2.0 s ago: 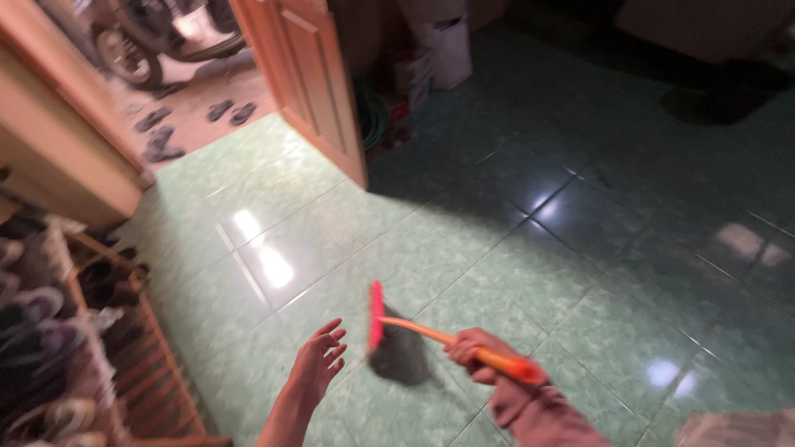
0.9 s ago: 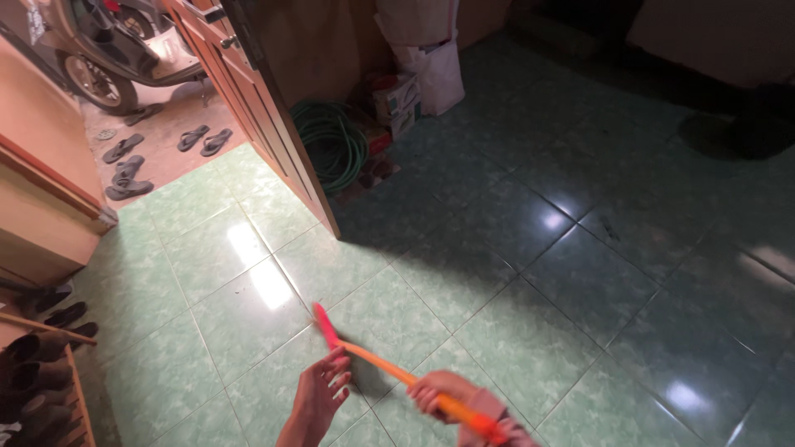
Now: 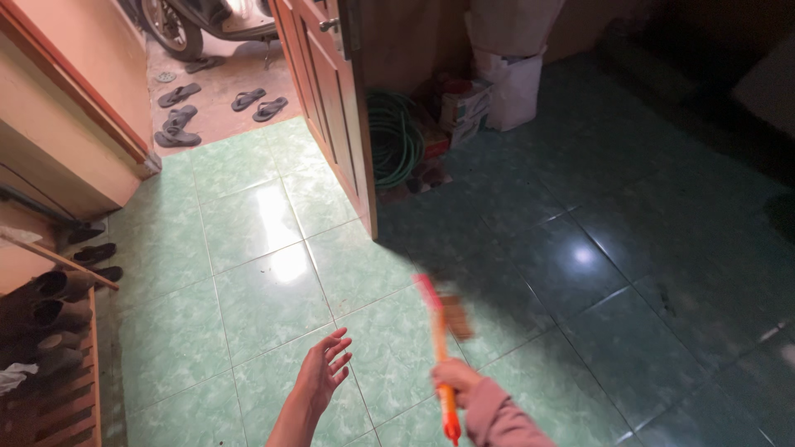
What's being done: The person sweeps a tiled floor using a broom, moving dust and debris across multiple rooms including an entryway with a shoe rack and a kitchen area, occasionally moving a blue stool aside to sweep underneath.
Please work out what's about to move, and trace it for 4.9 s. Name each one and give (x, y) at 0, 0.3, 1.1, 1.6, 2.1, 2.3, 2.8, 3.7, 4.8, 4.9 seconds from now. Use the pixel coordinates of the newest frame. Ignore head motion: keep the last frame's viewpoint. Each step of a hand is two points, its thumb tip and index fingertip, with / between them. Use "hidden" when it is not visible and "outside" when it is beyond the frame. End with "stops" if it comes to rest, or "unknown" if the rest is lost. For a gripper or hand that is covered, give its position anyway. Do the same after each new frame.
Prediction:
broom with orange handle and pink head: (440, 341) (423, 314) (387, 280) (452, 303) (402, 303) (384, 339) outside (356, 358) (351, 316) (361, 341)
left hand: (337, 343)/(344, 330) (325, 321)/(332, 311) (294, 339)/(301, 328) (292, 361)/(297, 349) outside/(282, 440) outside outside outside outside outside
right hand: (448, 375)/(444, 376) (482, 352)/(483, 352) (419, 303)/(408, 305) (490, 352)/(478, 341) (423, 317)/(420, 318) (443, 373)/(432, 370) outside (393, 362)/(381, 359) (393, 301)/(388, 305) (395, 308)/(390, 315)

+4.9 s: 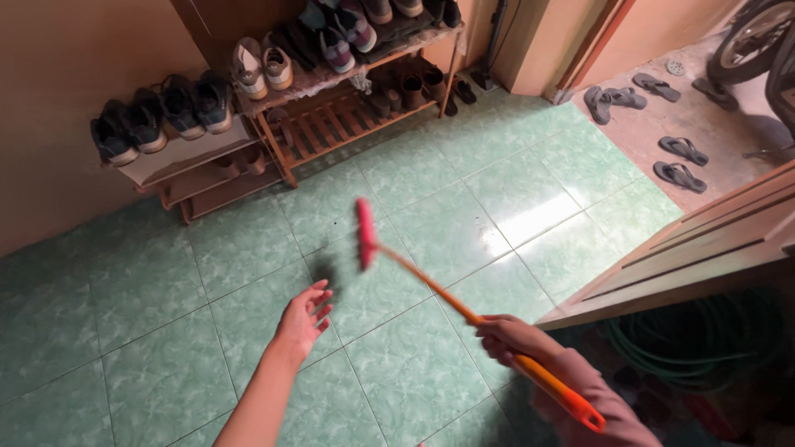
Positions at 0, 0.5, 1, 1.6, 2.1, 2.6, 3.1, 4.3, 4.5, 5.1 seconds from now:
broom with orange handle and pink head: (447, 297) (524, 336) (469, 302) (382, 258) (386, 216) (276, 188) (440, 186) (384, 169) (369, 192) (361, 133)
left hand: (319, 293)/(325, 282) (338, 300)/(344, 289) (298, 292)/(305, 281) (230, 266)/(238, 256) (234, 204)/(242, 199) (231, 201)/(238, 196) (256, 195)/(265, 191) (288, 161)/(296, 159) (300, 165)/(307, 163) (301, 152)/(308, 152)
right hand: (484, 329)/(476, 325) (613, 369)/(579, 357) (503, 344)/(492, 331) (400, 269)/(409, 273) (411, 247)/(404, 247) (317, 199)/(306, 205) (442, 211)/(442, 217) (405, 205)/(394, 211) (390, 219)/(388, 226) (371, 154)/(371, 158)

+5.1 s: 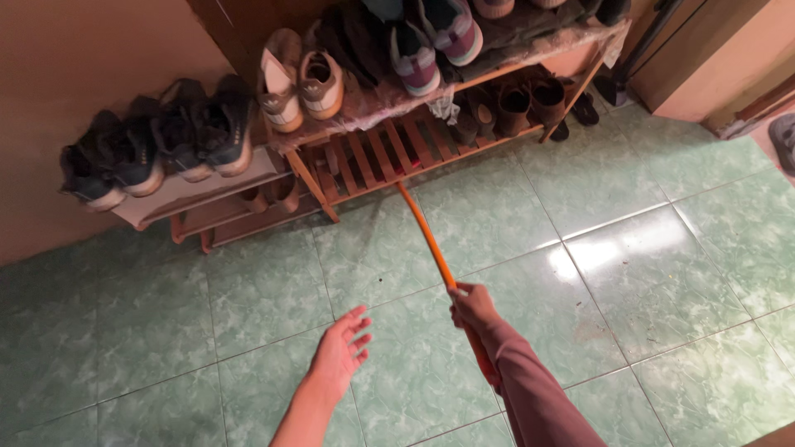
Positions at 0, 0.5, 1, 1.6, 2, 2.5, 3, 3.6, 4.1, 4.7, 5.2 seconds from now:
broom with orange handle and pink head: (436, 253) (539, 279) (527, 336) (555, 320) (688, 393) (503, 378) outside outside outside outside outside
left hand: (355, 320)/(365, 308) (421, 302)/(427, 291) (442, 318)/(450, 305) (400, 324)/(409, 310) (417, 322)/(427, 309) (440, 346)/(448, 330) (434, 386)/(444, 366) (452, 395)/(463, 373) (464, 420)/(474, 400) outside outside
right hand: (450, 290)/(448, 288) (550, 322)/(549, 337) (583, 446)/outside (596, 380)/(578, 371) outside (531, 440)/(531, 444) outside outside outside outside outside

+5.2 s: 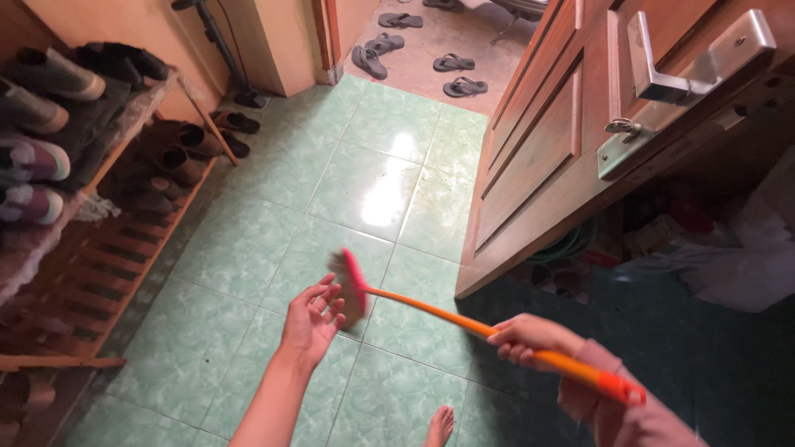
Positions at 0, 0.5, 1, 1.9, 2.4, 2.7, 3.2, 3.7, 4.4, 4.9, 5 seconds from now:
broom with orange handle and pink head: (447, 315) (448, 276) (234, 313) (391, 182) (366, 208) (366, 177) (331, 131) (393, 109) (409, 103) (403, 108) (382, 112)
left hand: (325, 287)/(333, 273) (270, 298)/(281, 284) (212, 279)/(224, 268) (208, 180)/(221, 178) (239, 166)/(251, 162) (234, 152)/(245, 150) (249, 96)/(265, 103) (263, 77)/(275, 83) (288, 66)/(297, 72) (285, 88)/(293, 92) (292, 90)/(300, 95)
right hand: (493, 336)/(490, 334) (473, 323)/(466, 312) (280, 333)/(274, 328) (412, 222)/(410, 223) (386, 231)/(390, 235) (403, 223)/(400, 222) (348, 148)/(351, 150) (406, 136)/(405, 139) (420, 124)/(427, 129) (420, 149)/(418, 146) (399, 144)/(396, 146)

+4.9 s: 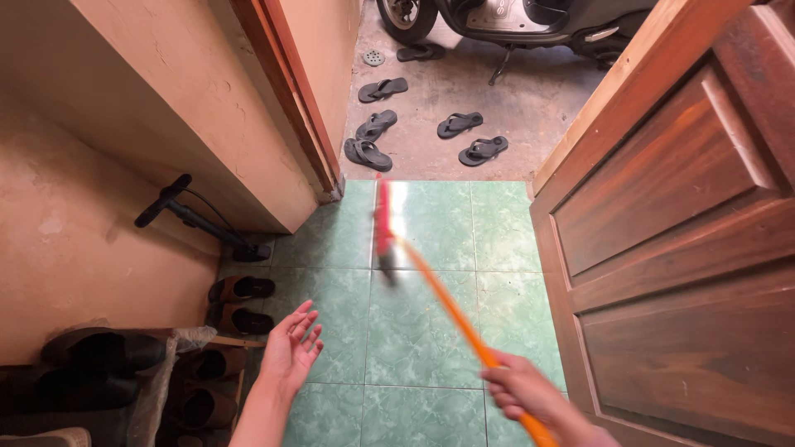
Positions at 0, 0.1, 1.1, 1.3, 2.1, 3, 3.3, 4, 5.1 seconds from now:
broom with orange handle and pink head: (448, 303) (425, 317) (488, 386) (537, 393) (582, 262) (598, 237) (580, 282) (581, 263) (572, 315)
left hand: (303, 315)/(310, 302) (312, 317)/(319, 304) (395, 316)/(399, 302) (411, 315)/(414, 300) (468, 266)/(470, 257) (478, 272)/(481, 263) (469, 275)/(471, 264) (455, 298)/(457, 285) (471, 308)/(470, 295)
right hand: (486, 370)/(478, 356) (459, 370)/(453, 363) (557, 431)/(549, 431) (583, 433)/(580, 431) (591, 291)/(592, 293) (593, 275)/(592, 273) (622, 328)/(617, 327) (588, 303)/(581, 300) (588, 351)/(581, 348)

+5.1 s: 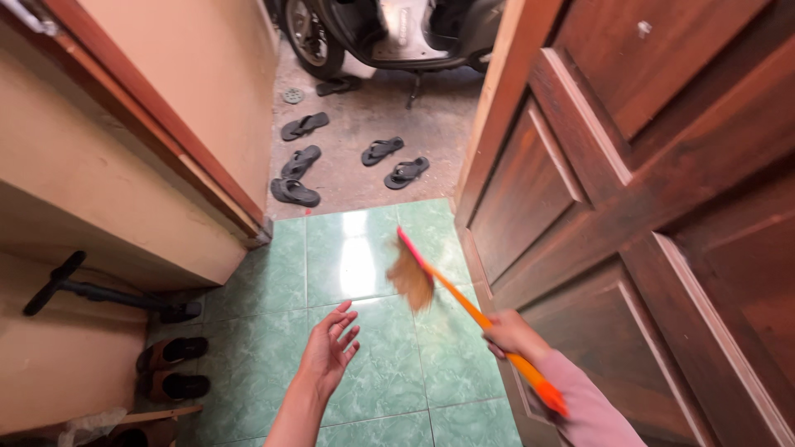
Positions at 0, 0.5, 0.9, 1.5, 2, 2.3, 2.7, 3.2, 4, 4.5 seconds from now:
broom with orange handle and pink head: (466, 303) (436, 308) (460, 348) (470, 326) (468, 301) (440, 268) (436, 225) (433, 288) (389, 268) (206, 341)
left hand: (343, 314)/(351, 301) (343, 297)/(352, 284) (328, 277)/(342, 266) (333, 277)/(348, 268) (343, 274)/(355, 266) (339, 274)/(351, 265) (339, 277)/(349, 270) (337, 278)/(349, 270) (261, 311)/(274, 301) (184, 345)/(201, 334)
right hand: (483, 336)/(478, 334) (481, 348)/(472, 338) (482, 367)/(483, 372) (494, 370)/(482, 357) (483, 337)/(481, 338) (448, 303)/(450, 299) (441, 264)/(446, 247) (452, 327)/(441, 312) (394, 300)/(393, 301) (244, 347)/(256, 356)

